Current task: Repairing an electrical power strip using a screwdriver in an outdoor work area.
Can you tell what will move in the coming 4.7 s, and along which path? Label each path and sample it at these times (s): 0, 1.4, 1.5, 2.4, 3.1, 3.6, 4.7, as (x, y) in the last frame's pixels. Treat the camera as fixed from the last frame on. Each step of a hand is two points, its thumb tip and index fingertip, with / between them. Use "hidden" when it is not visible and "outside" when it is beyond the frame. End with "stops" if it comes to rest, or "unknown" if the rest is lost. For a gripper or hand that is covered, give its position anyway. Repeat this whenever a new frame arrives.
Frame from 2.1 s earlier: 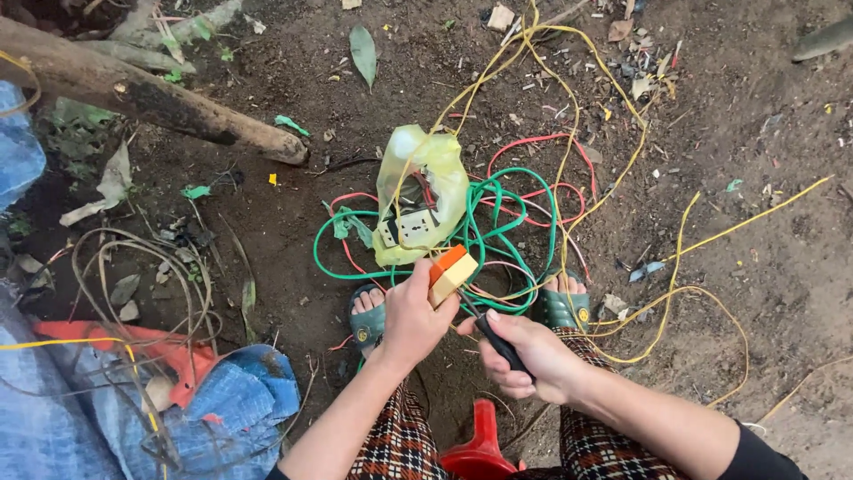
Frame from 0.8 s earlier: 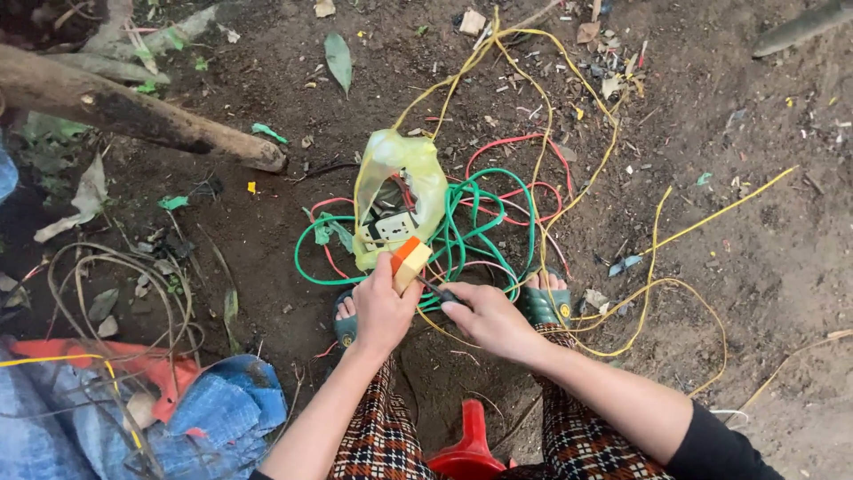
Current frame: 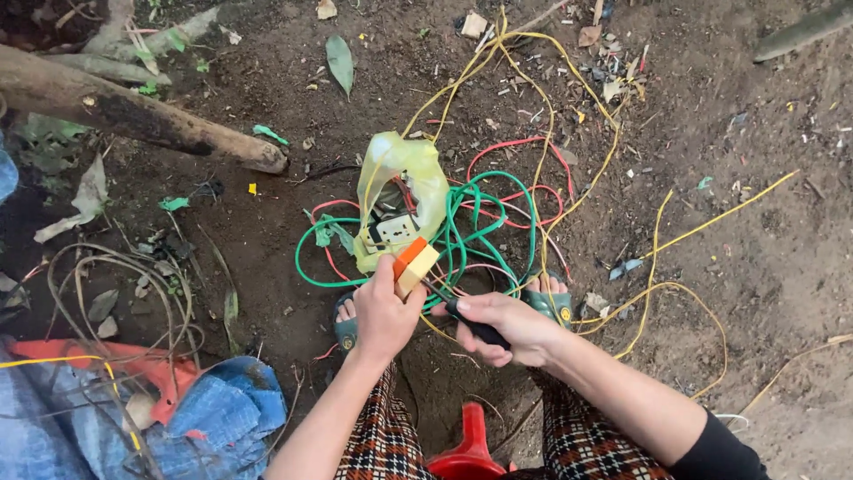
yellow and orange power strip: (414, 265) (421, 277) (418, 275) (387, 279) (426, 305) (421, 297) (410, 287)
black-handled screwdriver: (473, 324) (474, 338) (470, 334) (422, 299) (467, 270) (471, 278) (464, 321)
left hand: (415, 283)/(401, 274) (420, 294)/(406, 289) (418, 292)/(408, 272) (404, 296)/(387, 276) (435, 321)/(431, 272) (413, 285)/(421, 264) (428, 310)/(413, 265)
right hand: (458, 305)/(435, 313) (460, 322)/(436, 330) (456, 321)/(437, 324) (447, 308)/(416, 286) (445, 285)/(443, 282) (454, 290)/(447, 278) (458, 335)/(439, 322)

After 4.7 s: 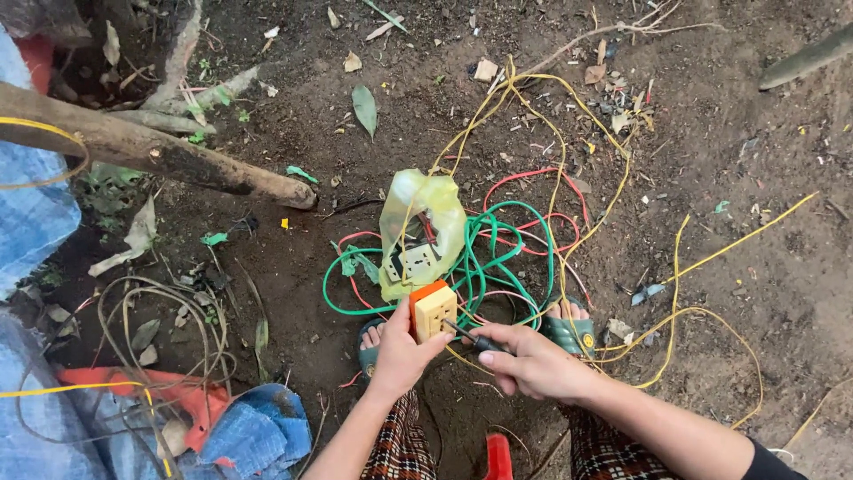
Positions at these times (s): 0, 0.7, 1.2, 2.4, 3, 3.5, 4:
yellow and orange power strip: (433, 312) (436, 308) (422, 296) (429, 291) (432, 287) (435, 288) (465, 294)
black-handled screwdriver: (485, 344) (495, 358) (457, 325) (472, 321) (469, 315) (497, 297) (497, 291)
left hand: (451, 334)/(436, 291) (446, 328)/(429, 309) (429, 315)/(408, 294) (439, 308)/(418, 290) (439, 303)/(422, 289) (446, 296)/(426, 262) (461, 306)/(452, 273)
right hand: (480, 357)/(461, 345) (483, 349)/(457, 349) (460, 343)/(456, 310) (473, 331)/(459, 302) (463, 328)/(461, 303) (469, 324)/(486, 292) (471, 324)/(485, 273)

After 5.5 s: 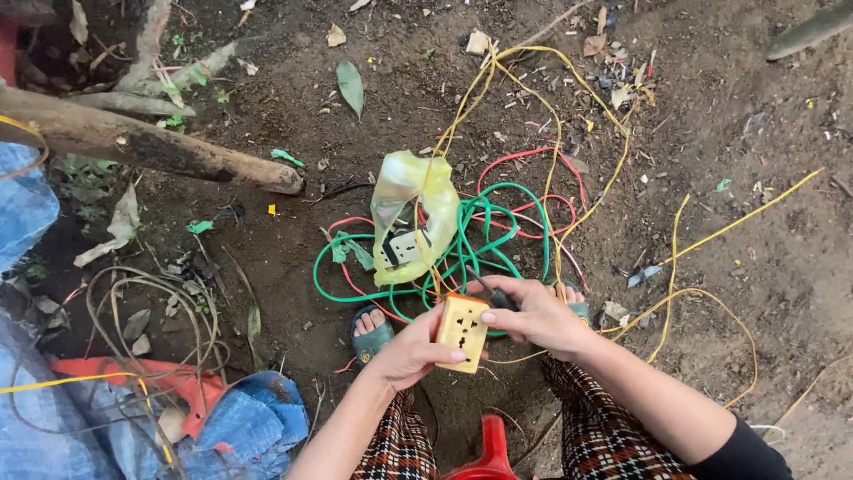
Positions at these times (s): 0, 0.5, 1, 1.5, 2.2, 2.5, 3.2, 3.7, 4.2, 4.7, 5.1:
yellow and orange power strip: (462, 331) (467, 307) (463, 317) (456, 317) (432, 303) (424, 292) (427, 299) (418, 300) (432, 301) (410, 290) (427, 297)
black-handled screwdriver: (497, 297) (508, 282) (497, 288) (490, 294) (494, 298) (479, 322) (472, 328) (455, 328) (493, 353) (450, 298) (492, 343)
left hand: (468, 364)/(481, 307) (445, 332)/(429, 283) (448, 335)/(428, 287) (466, 350)/(444, 286) (447, 325)/(437, 289) (442, 316)/(429, 287) (439, 321)/(414, 290) (427, 319)/(407, 299) (437, 321)/(422, 294) (418, 312)/(400, 286) (434, 319)/(418, 284)
right hand: (478, 316)/(467, 288) (493, 287)/(486, 283) (485, 296)/(479, 291) (475, 304)/(469, 299) (487, 316)/(473, 281) (484, 336)/(459, 305) (476, 340)/(453, 313) (482, 351)/(446, 312) (471, 337)/(453, 338) (457, 323)/(446, 292) (477, 330)/(452, 322)

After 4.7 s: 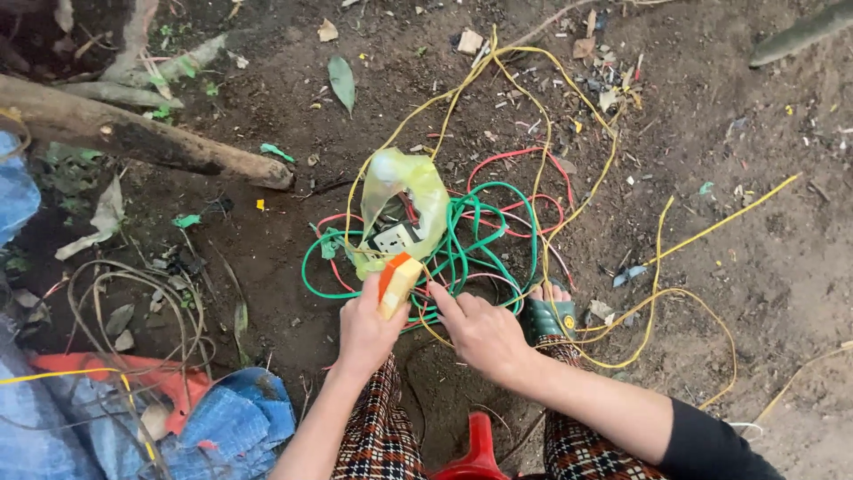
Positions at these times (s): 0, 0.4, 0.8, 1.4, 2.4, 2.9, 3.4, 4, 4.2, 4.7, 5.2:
yellow and orange power strip: (399, 284) (415, 291) (413, 288) (416, 289) (424, 270) (442, 266) (445, 257) (447, 262) (445, 262) (451, 266) (436, 270)
black-handled screwdriver: (439, 292) (479, 337) (457, 317) (473, 335) (473, 298) (487, 294) (490, 295) (487, 293) (483, 286) (503, 310) (469, 297)
left hand: (407, 307)/(389, 280) (422, 314)/(407, 278) (416, 308)/(407, 279) (422, 306)/(412, 278) (434, 291)/(419, 263) (442, 281)/(433, 256) (453, 275)/(437, 244) (444, 283)/(439, 247) (448, 284)/(436, 252) (453, 284)/(443, 252) (438, 289)/(427, 261)
right hand: (445, 318)/(435, 287) (465, 324)/(440, 316) (449, 325)/(439, 308) (460, 321)/(439, 312) (469, 312)/(458, 276) (482, 306)/(476, 287) (495, 302)/(478, 277) (484, 308)/(475, 275) (493, 297)/(481, 272) (497, 299)/(476, 289) (483, 308)/(469, 283)

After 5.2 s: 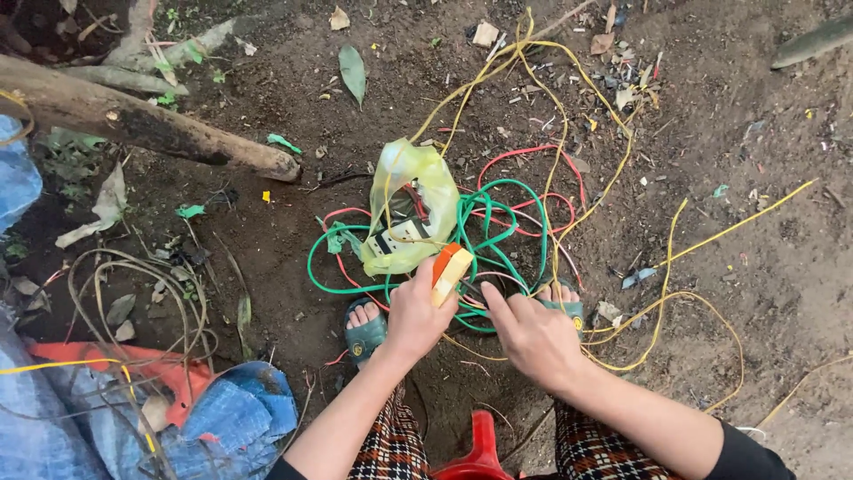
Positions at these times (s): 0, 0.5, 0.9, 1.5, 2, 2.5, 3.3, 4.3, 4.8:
yellow and orange power strip: (450, 272) (458, 275) (449, 276) (466, 269) (485, 282) (487, 292) (485, 285) (493, 299) (495, 300)
black-handled screwdriver: (485, 301) (513, 334) (482, 296) (525, 277) (517, 278) (518, 282) (518, 283) (525, 281) (525, 279)
left hand: (452, 292)/(441, 263) (461, 296)/(447, 265) (454, 300)/(442, 269) (491, 297)/(459, 244) (497, 311)/(479, 258) (494, 320)/(484, 265) (494, 324)/(479, 262) (499, 329)/(487, 271) (500, 322)/(489, 270)
right hand: (499, 312)/(484, 287) (495, 322)/(471, 302) (500, 307)/(483, 286) (493, 290)/(501, 255) (491, 297)/(503, 252) (492, 312)/(492, 260) (489, 310)/(493, 259) (492, 301)/(497, 264) (487, 297)/(496, 258)

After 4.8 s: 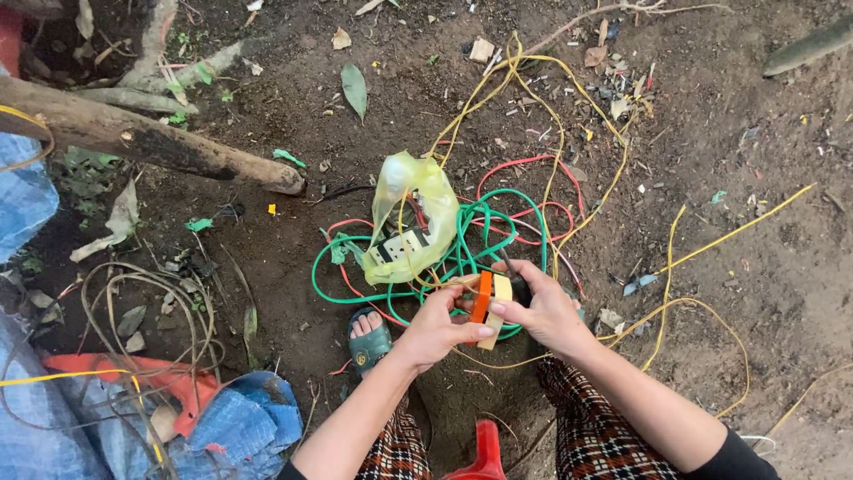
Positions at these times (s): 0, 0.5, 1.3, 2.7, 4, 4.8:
yellow and orange power strip: (490, 307) (488, 309) (445, 287) (446, 286) (422, 282) (426, 291)
black-handled screwdriver: (520, 287) (522, 290) (510, 313) (491, 334) (460, 314) (462, 320)
left hand: (495, 329)/(484, 278) (490, 334)/(483, 282) (465, 309)/(456, 267) (449, 305)/(435, 287) (425, 299)/(411, 281) (434, 308)/(417, 291)
right hand: (483, 305)/(491, 266) (491, 314)/(497, 277) (506, 322)/(484, 282) (479, 330)/(461, 309) (457, 326)/(451, 312) (466, 322)/(451, 306)

